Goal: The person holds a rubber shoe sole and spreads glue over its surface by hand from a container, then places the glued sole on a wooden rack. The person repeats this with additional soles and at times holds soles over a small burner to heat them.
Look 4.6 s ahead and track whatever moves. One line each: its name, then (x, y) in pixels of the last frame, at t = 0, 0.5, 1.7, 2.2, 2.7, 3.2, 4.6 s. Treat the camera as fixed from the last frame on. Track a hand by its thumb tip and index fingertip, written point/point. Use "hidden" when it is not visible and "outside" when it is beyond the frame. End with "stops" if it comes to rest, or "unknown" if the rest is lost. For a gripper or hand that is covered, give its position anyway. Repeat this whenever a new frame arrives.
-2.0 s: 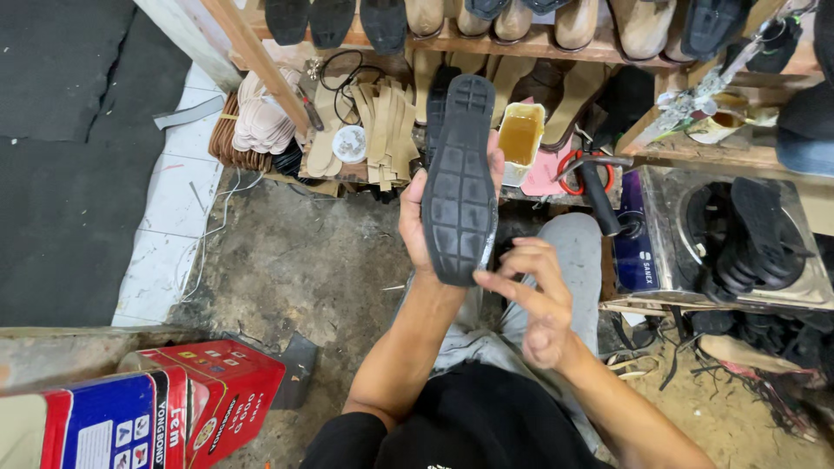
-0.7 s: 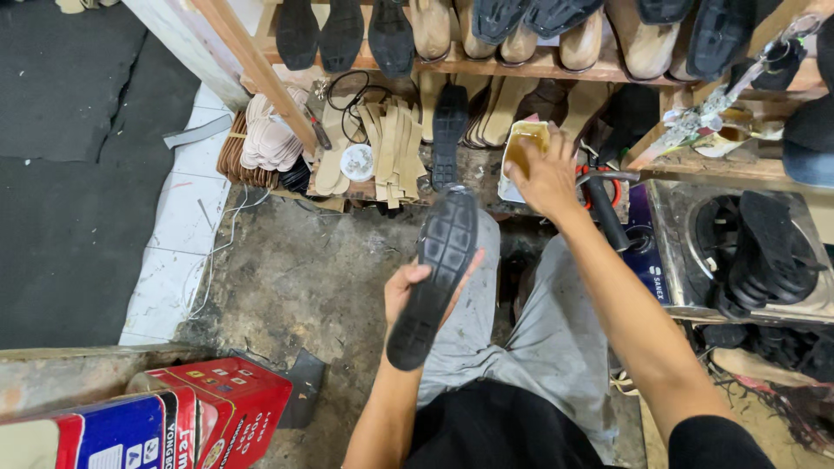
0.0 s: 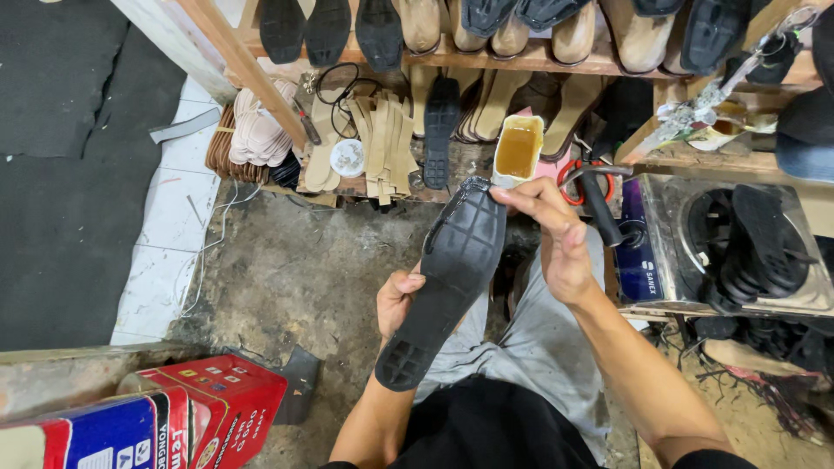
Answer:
black rubber shoe sole: (443, 284) (438, 265) (433, 224) (452, 191) (355, 182) (406, 266) (423, 289)
left hand: (413, 279)/(453, 246) (409, 260)/(443, 228) (403, 251)/(424, 194) (417, 235)/(439, 161) (386, 248)/(339, 176) (386, 215)/(439, 197) (369, 235)/(445, 202)
right hand: (585, 231)/(498, 198) (517, 299)/(475, 240) (521, 201)/(505, 200) (527, 319)/(475, 268) (482, 341)/(466, 271) (498, 181)/(501, 146) (499, 315)/(456, 258)

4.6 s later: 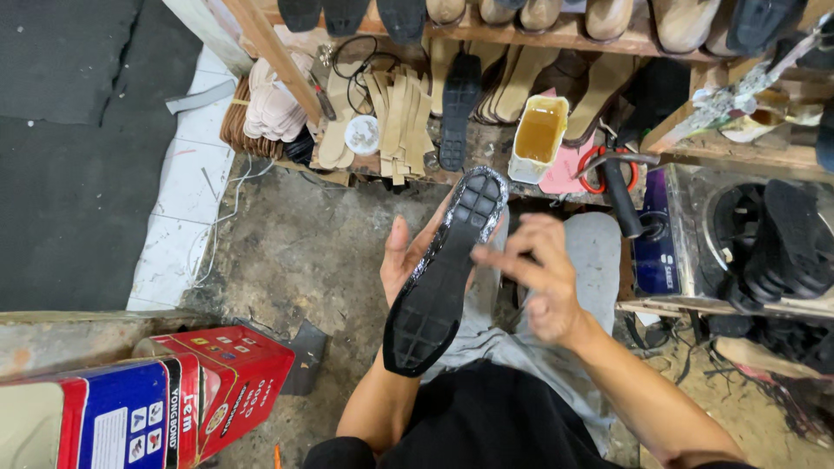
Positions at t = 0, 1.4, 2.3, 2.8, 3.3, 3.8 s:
black rubber shoe sole: (446, 271) (470, 218) (466, 208) (467, 201) (459, 182) (462, 212)
left hand: (393, 213)/(472, 182) (413, 227)/(467, 170) (406, 218)/(469, 168) (409, 194)/(467, 150) (411, 201)/(458, 149) (396, 194)/(464, 155)
right hand: (526, 301)/(481, 240) (554, 292)/(492, 248) (544, 295)/(486, 260) (483, 272)/(467, 220) (459, 317)/(457, 239) (462, 321)/(464, 252)

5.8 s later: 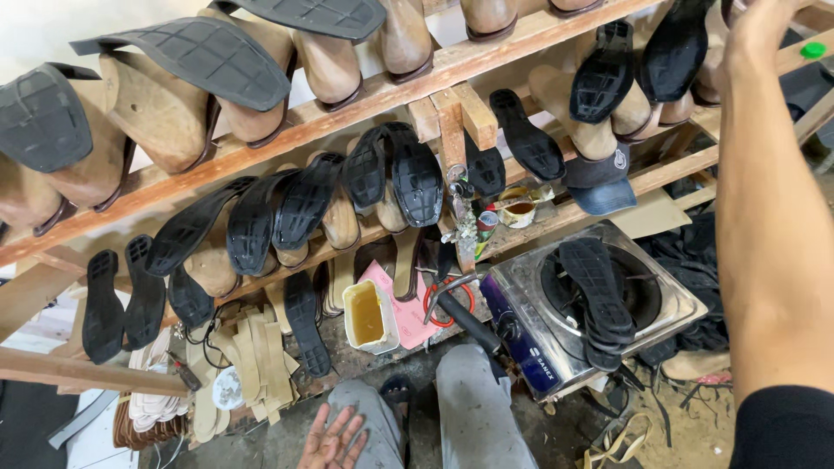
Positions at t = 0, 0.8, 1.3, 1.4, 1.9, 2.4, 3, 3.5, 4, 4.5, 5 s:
black rubber shoe sole: (305, 323) (305, 323) (298, 308) (262, 365) outside (301, 431) (297, 380) (252, 401) (313, 443) outside outside
left hand: (336, 430)/(327, 392) (337, 323)/(313, 311) (313, 315)/(276, 320) (286, 351)/(242, 361) outside/(301, 415) (286, 421)/(318, 370) (296, 380)/(325, 319) (265, 404)/(261, 340) (270, 422)/(295, 398) outside/(326, 393) outside/(343, 425)

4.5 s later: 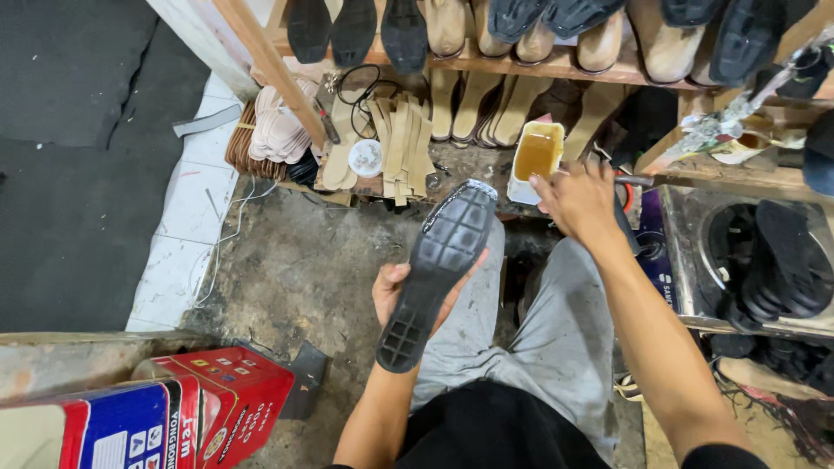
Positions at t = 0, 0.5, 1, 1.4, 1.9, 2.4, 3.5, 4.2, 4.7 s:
black rubber shoe sole: (437, 275) (457, 282) (460, 267) (458, 253) (447, 233) (485, 204) (371, 207) (423, 293) (440, 289)
left hand: (400, 267)/(456, 220) (413, 274)/(462, 254) (419, 266)/(462, 227) (422, 241)/(458, 215) (417, 250)/(444, 195) (439, 240)/(469, 174) (400, 256)/(348, 195) (394, 245)/(450, 211) (402, 241)/(472, 206)
right hand: (533, 180)/(541, 180) (594, 278)/(521, 227) (527, 332)/(486, 265) (514, 315)/(488, 271) (530, 175)/(538, 171) (550, 308)/(483, 268) (508, 285)/(511, 229) (527, 193)/(543, 186) (549, 304)/(493, 259)

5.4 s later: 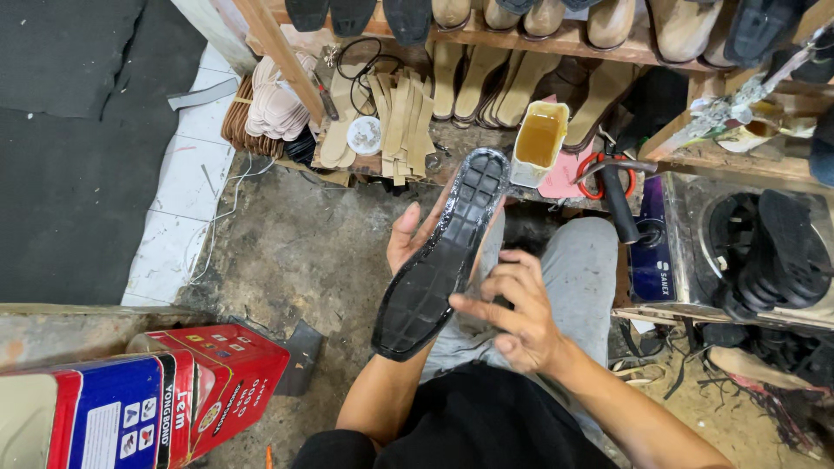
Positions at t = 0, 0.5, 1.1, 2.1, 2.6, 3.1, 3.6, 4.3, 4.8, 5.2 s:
black rubber shoe sole: (442, 254) (454, 224) (454, 209) (502, 231) (566, 262) outside outside outside outside outside
dark cap with blue brim: (822, 147) (822, 147) (822, 147) (822, 147) (822, 147) (822, 147) (822, 147) (822, 147) (796, 203) (806, 192)
left hand: (414, 207)/(466, 174) (405, 196)/(463, 160) (403, 181)/(464, 140) (431, 192)/(506, 167) (487, 207)/(543, 195) (578, 262)/(595, 243) (402, 231)/(407, 216) (359, 236)/(369, 221) (364, 250)/(372, 225) (380, 235)/(388, 214)
right hand: (504, 333)/(462, 288) (499, 317)/(470, 265) (503, 318)/(468, 273) (540, 216)/(529, 168) (560, 262)/(589, 220) (748, 339)/(798, 313) outside (816, 140)/(802, 131) (790, 225)/outside (808, 240)/outside

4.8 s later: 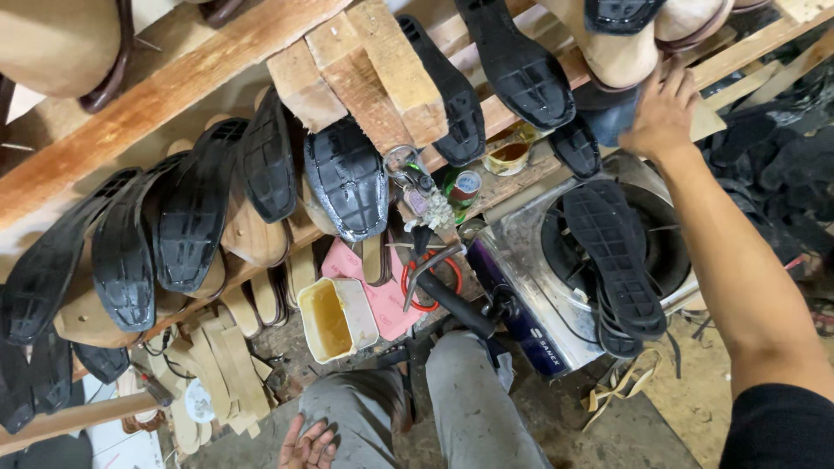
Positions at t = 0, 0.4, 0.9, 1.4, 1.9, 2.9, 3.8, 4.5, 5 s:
dark cap with blue brim: (609, 111) (608, 98) (748, 81) hidden hidden hidden hidden hidden hidden
left hand: (307, 426)/(300, 396) (308, 405)/(306, 375) (323, 380)/(321, 350) (337, 354)/(335, 329) (339, 361)/(335, 338) outside outside (346, 428)/(338, 406) (408, 412)/(408, 380)
right hand: (619, 131)/(653, 60) (643, 132)/(638, 59) (796, 155)/outside unknown

